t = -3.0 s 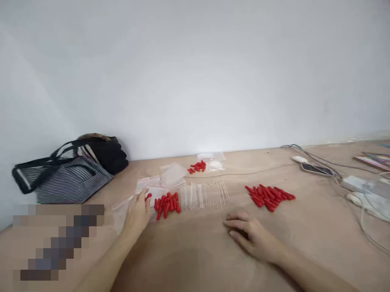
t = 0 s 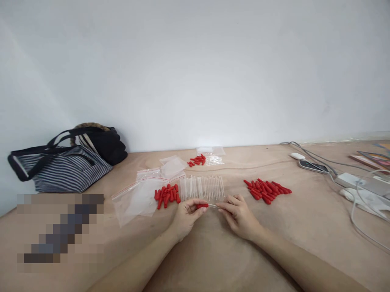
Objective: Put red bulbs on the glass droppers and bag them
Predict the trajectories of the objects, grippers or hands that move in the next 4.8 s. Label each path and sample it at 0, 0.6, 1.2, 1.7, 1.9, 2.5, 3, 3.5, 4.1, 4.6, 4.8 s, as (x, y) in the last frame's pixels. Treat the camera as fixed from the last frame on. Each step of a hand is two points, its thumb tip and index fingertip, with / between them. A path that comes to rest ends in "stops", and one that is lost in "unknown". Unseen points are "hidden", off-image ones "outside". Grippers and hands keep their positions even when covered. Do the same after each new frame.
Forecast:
red rubber bulb: (202, 205) (200, 208) (202, 210) (202, 212) (201, 212) (200, 210) (202, 212) (200, 210) (234, 175) stops
clear glass dropper tube: (215, 206) (214, 210) (215, 212) (215, 212) (215, 211) (215, 211) (216, 211) (215, 210) (238, 184) stops
left hand: (208, 210)/(206, 205) (209, 211)/(208, 207) (209, 214)/(210, 211) (211, 216)/(211, 213) (210, 215)/(211, 212) (210, 213)/(208, 209) (211, 215)/(209, 212) (207, 212)/(206, 212) (202, 212)/(204, 210) (202, 212)/(204, 214) (203, 212)/(204, 214)
right hand: (222, 210)/(214, 208) (221, 213)/(214, 214) (222, 213)/(216, 214) (220, 212)/(213, 214) (219, 212)/(212, 212) (221, 211)/(218, 212) (222, 211)/(218, 213) (222, 212)/(218, 212) (241, 184)/(242, 191) stops

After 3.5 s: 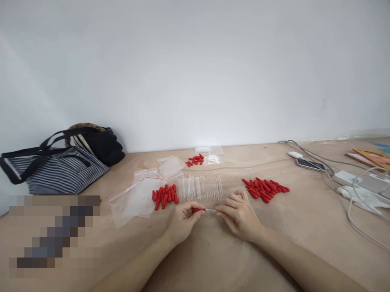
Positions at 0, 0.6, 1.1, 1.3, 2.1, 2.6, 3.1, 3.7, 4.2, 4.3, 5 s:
red rubber bulb: (198, 210) (232, 174) (231, 175) (232, 175) (233, 175) (227, 175) (199, 209) (201, 213) (227, 177) (231, 176) (227, 177)
clear glass dropper tube: (213, 211) (236, 184) (235, 184) (235, 183) (237, 184) (234, 184) (214, 207) (213, 211) (233, 185) (236, 184) (232, 186)
left hand: (205, 212)/(204, 212) (200, 213)/(202, 211) (200, 212)/(202, 214) (201, 212)/(203, 215) (199, 213)/(202, 215) (199, 210)/(201, 211) (203, 213)/(205, 206) (202, 213)/(206, 213) (202, 214)/(200, 198) (202, 214)/(202, 201) (188, 201)/(189, 199)
right hand: (220, 212)/(216, 212) (239, 183)/(241, 190) (237, 184)/(239, 189) (236, 184)/(239, 188) (238, 186)/(238, 188) (237, 185)/(240, 189) (219, 205)/(221, 207) (223, 207)/(218, 209) (237, 188)/(236, 193) (240, 186)/(240, 191) (230, 184)/(232, 185)

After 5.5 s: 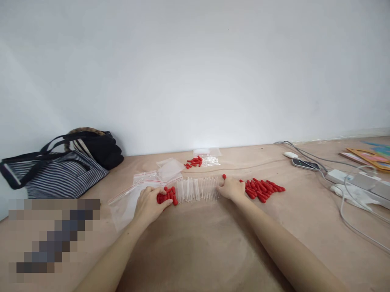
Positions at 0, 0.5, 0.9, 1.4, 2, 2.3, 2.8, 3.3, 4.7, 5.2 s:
red rubber bulb: (161, 197) (162, 194) (183, 188) (194, 204) (197, 207) (195, 208) (195, 212) (196, 212) (197, 213) (198, 215)
clear glass dropper tube: (219, 187) (219, 186) (220, 186) (208, 207) (211, 208) (210, 209) (210, 211) (209, 211) (213, 213) (213, 214)
left hand: (170, 199)/(165, 194) (167, 193)/(165, 194) (180, 193)/(178, 192) (195, 200)/(194, 197) (200, 208)/(202, 206) (201, 210)/(202, 207) (201, 213)/(203, 209) (201, 213)/(203, 211) (203, 220)/(202, 204) (201, 218)/(207, 217)
right hand: (220, 187)/(223, 189) (219, 183)/(223, 187) (223, 195)/(225, 201) (218, 216)/(217, 218) (221, 211)/(216, 212) (221, 213)/(216, 213) (225, 213)/(218, 211) (226, 212)/(218, 211) (226, 213)/(219, 215) (225, 215)/(220, 217)

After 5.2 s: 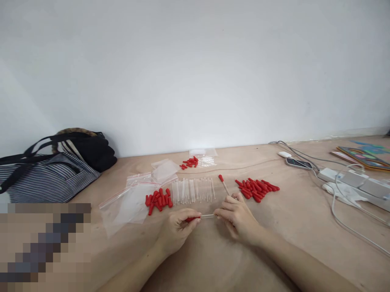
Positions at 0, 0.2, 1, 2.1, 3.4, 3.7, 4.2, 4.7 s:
red rubber bulb: (193, 218) (192, 218) (225, 178) stops
clear glass dropper tube: (208, 216) (208, 217) (230, 187) hidden (230, 187) stops
red rubber bulb: hidden hidden hidden (154, 201) (194, 205) (196, 208) (197, 215) (198, 216)
clear glass dropper tube: hidden hidden (213, 190) (212, 189) (211, 215) (210, 214) (211, 216) (211, 217)
left hand: (197, 221)/(202, 219) (197, 219)/(202, 217) (163, 196)/(162, 198) (166, 199)/(157, 207) (197, 206)/(195, 202) (198, 208)/(195, 202) (203, 215)/(200, 213) (204, 218)/(202, 215)
right hand: (220, 217)/(215, 219) (218, 218)/(215, 221) (233, 188)/(234, 195) (215, 188)/(216, 188) (221, 219)/(220, 222) (219, 220)/(219, 222) (220, 219)/(215, 219) (222, 219)/(217, 219)

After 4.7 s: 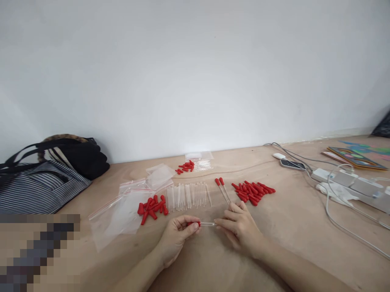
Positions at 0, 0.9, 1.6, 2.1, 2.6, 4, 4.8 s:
red rubber bulb: (194, 224) (194, 227) (192, 227) (227, 181) stops
clear glass dropper tube: (208, 224) (210, 227) (208, 228) (233, 189) (229, 189) hidden (230, 193)
red rubber bulb: hidden hidden hidden hidden (142, 203) (183, 219) (188, 223)
clear glass dropper tube: (209, 195) (209, 195) (209, 195) (209, 195) (209, 195) (210, 189) (206, 222)
left hand: (201, 225)/(199, 223) (204, 229)/(202, 227) (203, 235)/(201, 220) (160, 201)/(158, 200) (149, 200)/(147, 202) (185, 221)/(187, 221) (193, 227)/(193, 223)
right hand: (220, 225)/(214, 226) (222, 227)/(218, 230) (215, 228)/(212, 231) (236, 191)/(237, 199) (230, 189)/(231, 194) (216, 193)/(216, 195) (219, 222)/(214, 228)

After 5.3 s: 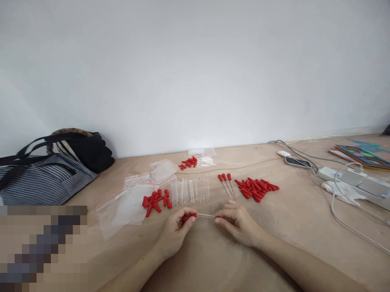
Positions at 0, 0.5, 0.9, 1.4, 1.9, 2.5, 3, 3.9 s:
red rubber bulb: (190, 217) (189, 219) (189, 221) (191, 224) (191, 226) (192, 220) (190, 224) (232, 177)
clear glass dropper tube: (207, 216) (207, 219) (206, 221) (208, 223) (207, 225) (209, 220) (208, 222) (237, 185)
left hand: (196, 217)/(197, 216) (197, 221)/(198, 218) (198, 223)/(199, 219) (199, 227)/(201, 223) (200, 228)/(201, 226) (194, 226)/(194, 210) (196, 225)/(201, 225) (156, 193)/(154, 195)
right hand: (217, 220)/(214, 223) (218, 225)/(214, 227) (220, 225)/(214, 223) (220, 224)/(217, 227) (216, 224)/(219, 232) (218, 219)/(220, 228) (217, 221)/(218, 228) (239, 188)/(240, 195)

